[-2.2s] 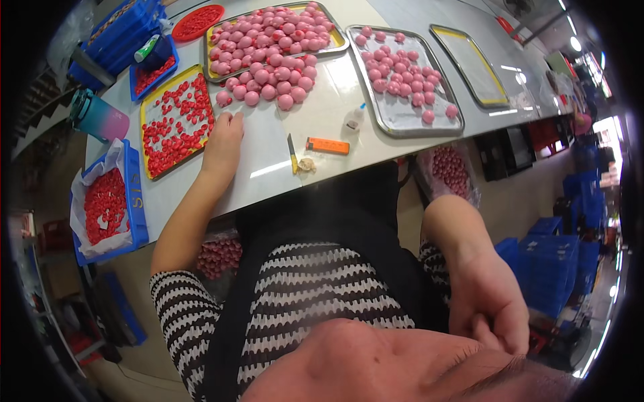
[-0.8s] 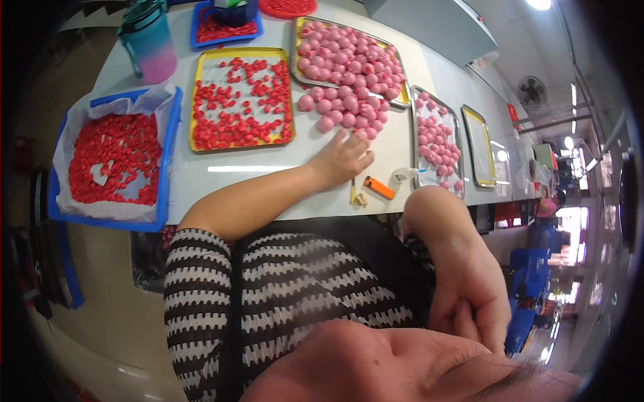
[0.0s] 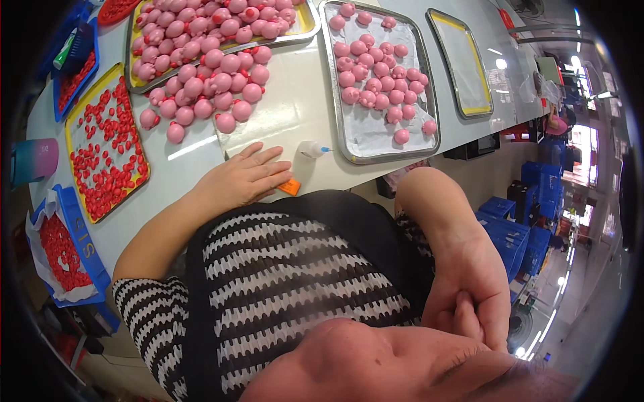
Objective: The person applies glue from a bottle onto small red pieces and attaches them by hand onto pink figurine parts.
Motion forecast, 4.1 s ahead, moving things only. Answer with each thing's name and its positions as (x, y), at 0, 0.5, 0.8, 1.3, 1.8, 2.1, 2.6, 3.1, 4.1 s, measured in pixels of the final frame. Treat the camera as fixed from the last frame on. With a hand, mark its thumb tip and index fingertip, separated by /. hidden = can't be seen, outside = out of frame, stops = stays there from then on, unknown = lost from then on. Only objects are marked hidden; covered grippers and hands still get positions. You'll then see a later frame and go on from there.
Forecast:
orange lighter: (289, 187) (272, 186) (263, 183) (269, 194) stops
left hand: (269, 191)/(287, 176) (276, 221)/(278, 207) (272, 254)/(271, 240) (276, 285)/(292, 277) (190, 236)/(197, 229) (110, 192)/(83, 183) (119, 174)/(107, 168) (94, 163)/(96, 159) (93, 154)/(99, 151)
right hand: (444, 349)/(443, 320) (424, 383)/(428, 357) (431, 397)/(434, 382) outside/(418, 398) outside/(381, 382) (359, 379)/(360, 351) (340, 364)/(347, 335) (373, 357)/(375, 332) (353, 165)/(362, 144)

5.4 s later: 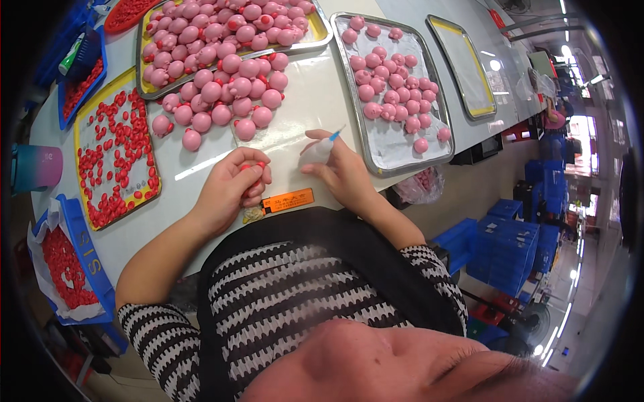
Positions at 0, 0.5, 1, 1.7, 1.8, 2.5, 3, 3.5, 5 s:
glue bottle with blue nozzle: (318, 152) (297, 154) (303, 154) (308, 169) (308, 169) (306, 168) (305, 166) (319, 128) (298, 130)
handful of small red pieces: (252, 171) (230, 158) (225, 160) (227, 167) (227, 167) (231, 165) (234, 164) (254, 159) (235, 169)
left hand: (261, 166)/(271, 161) (231, 144)/(245, 140) (239, 157)/(245, 143) (240, 165)/(241, 149) (240, 165)/(241, 149) (246, 162)/(245, 147) (248, 162)/(247, 147) (269, 160)/(268, 145) (249, 173)/(250, 157)
right hand: (306, 169)/(309, 137) (288, 165)/(293, 142) (286, 164)/(290, 145) (281, 170)/(287, 150) (280, 170)/(286, 151) (282, 167)/(288, 151) (283, 165)/(290, 151) (316, 136)/(326, 111) (265, 171)/(259, 148)

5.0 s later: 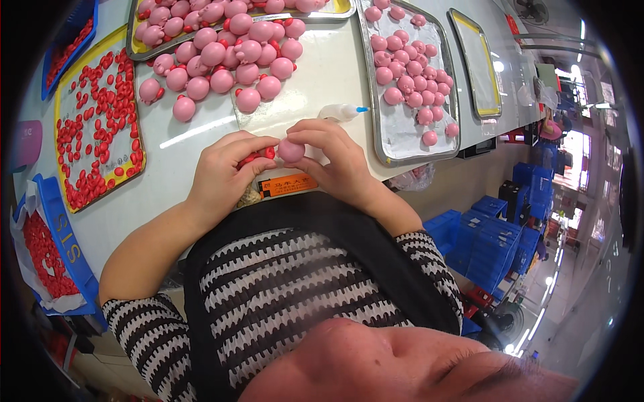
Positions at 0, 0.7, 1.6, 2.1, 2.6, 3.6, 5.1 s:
glue bottle with blue nozzle: (339, 114) (339, 114) (339, 114) (339, 114) (335, 114) (322, 154) (325, 148)
handful of small red pieces: (252, 158) (242, 158) (245, 166) (215, 141) (228, 152) (225, 152) (237, 143)
round pink figurine part: (291, 150) (284, 168) (288, 153) (249, 99) (252, 104) stops
left hand: (271, 164)/(274, 142) (262, 176)/(262, 153) (268, 165)/(267, 148) (216, 109)/(238, 103) (235, 128)/(244, 127) (246, 152)/(247, 137) (238, 130)/(253, 124)
right hand: (291, 162)/(292, 134) (279, 177)/(277, 159) (286, 169)/(287, 140) (299, 158)/(296, 135) (324, 126)/(357, 92) (316, 164)/(324, 139) (317, 156)/(326, 134)

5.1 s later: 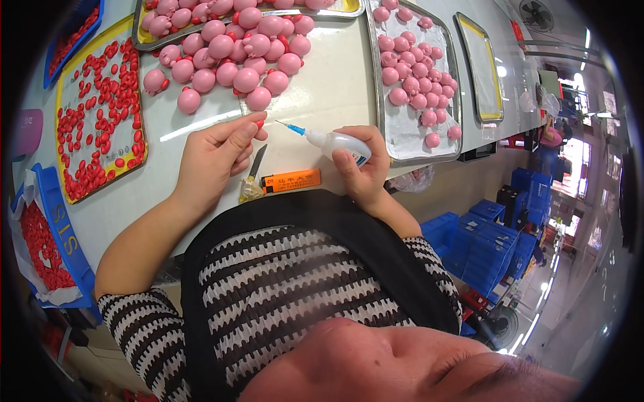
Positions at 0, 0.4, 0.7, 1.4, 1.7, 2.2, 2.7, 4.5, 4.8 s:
glue bottle with blue nozzle: (338, 146) (341, 149) (340, 157) (339, 164) (342, 165) (348, 162) (337, 120) stops
handful of small red pieces: (249, 137) (237, 139) (238, 145) (242, 147) (247, 147) (252, 148) (303, 157) (260, 158) (270, 159)
round pink figurine part: hidden hidden hidden hidden hidden hidden hidden (305, 166) (318, 149)
left hand: (251, 123)/(265, 119) (264, 137)/(264, 126) (271, 152)/(262, 135) (274, 155)/(266, 138) (277, 155)/(270, 138) (282, 155)/(275, 138) (329, 164)/(325, 149) (287, 171)/(283, 164) (298, 164)/(297, 145)
right hand: (331, 153)/(340, 132) (332, 156)/(341, 133) (330, 159)/(340, 139) (328, 167)/(336, 147) (334, 165)/(343, 147) (344, 158)/(350, 141) (400, 139)/(417, 106) (308, 181)/(306, 154) (315, 167)/(325, 142)

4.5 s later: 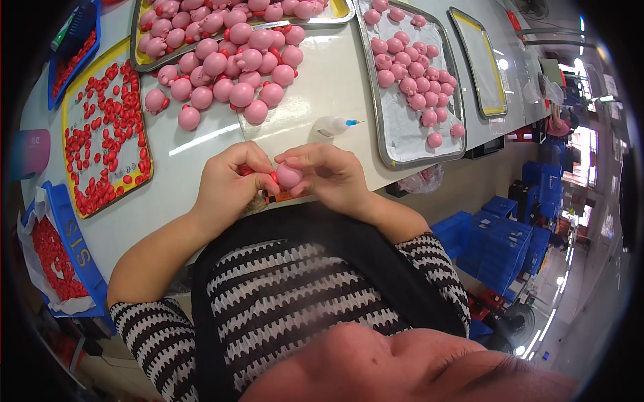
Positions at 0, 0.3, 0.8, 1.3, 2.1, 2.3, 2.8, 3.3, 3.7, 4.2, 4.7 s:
glue bottle with blue nozzle: (331, 127) (331, 127) (331, 127) (331, 127) (331, 127) (331, 127) (331, 127) (331, 127) (331, 127) (331, 126) (312, 149)
handful of small red pieces: (245, 171) (252, 172) (249, 182) (219, 149) hidden hidden hidden (229, 153) (232, 151) (229, 152) (222, 158)
round pink figurine part: (289, 176) (295, 161) (292, 164) (272, 131) (298, 190) (297, 193) (287, 163) (273, 136) (255, 116) stops
left hand: (272, 182)/(267, 176) (279, 175)/(276, 157) (278, 179)/(278, 160) (242, 134)/(255, 131) (284, 189)/(290, 181) (282, 193)/(289, 182) (270, 171)/(272, 149) (253, 149)/(256, 142) (240, 153)/(255, 135) (238, 145)/(250, 134) (227, 134)/(247, 137)
right hand: (294, 189)/(287, 164) (298, 176)/(302, 151) (298, 178)/(297, 158) (293, 178)/(294, 129) (309, 188)/(308, 178) (309, 192)/(307, 180) (289, 175)/(288, 144) (295, 178)/(296, 142) (330, 171)/(341, 149) (315, 142)/(330, 114) (300, 167)/(301, 142)

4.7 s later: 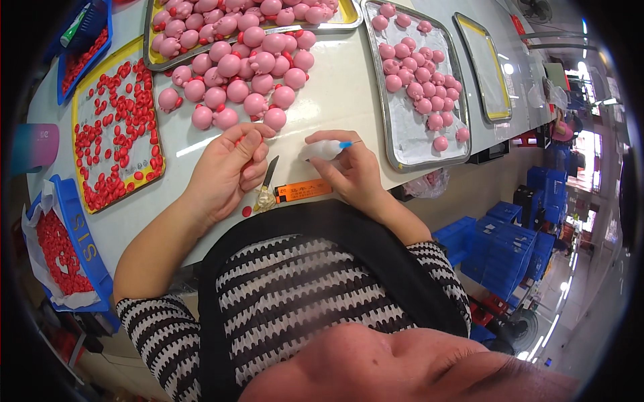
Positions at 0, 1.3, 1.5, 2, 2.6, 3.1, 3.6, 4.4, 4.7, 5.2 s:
glue bottle with blue nozzle: (323, 151) (324, 151) (323, 147) (328, 147) (331, 165) (329, 168) (333, 172) (346, 164) (364, 124) (364, 123)
handful of small red pieces: (245, 154) (240, 148) (239, 151) (248, 151) (246, 157) (248, 159) (252, 163) (258, 162) (283, 158) (285, 160)
left hand: (252, 132)/(269, 135) (260, 140)/(270, 127) (264, 142)/(276, 137) (270, 151)/(275, 136) (267, 161)/(266, 146) (267, 164)/(264, 148) (271, 169)/(268, 152) (276, 167)/(273, 151) (302, 163)/(298, 146) (304, 167)/(302, 150)
right hand: (317, 165)/(318, 142) (318, 165)/(320, 144) (316, 159)/(321, 136) (322, 157)/(327, 136) (318, 171)/(331, 153) (317, 175)/(327, 155) (321, 177)/(331, 159) (335, 167)/(342, 151) (359, 135)/(374, 108) (447, 121)/(453, 112)

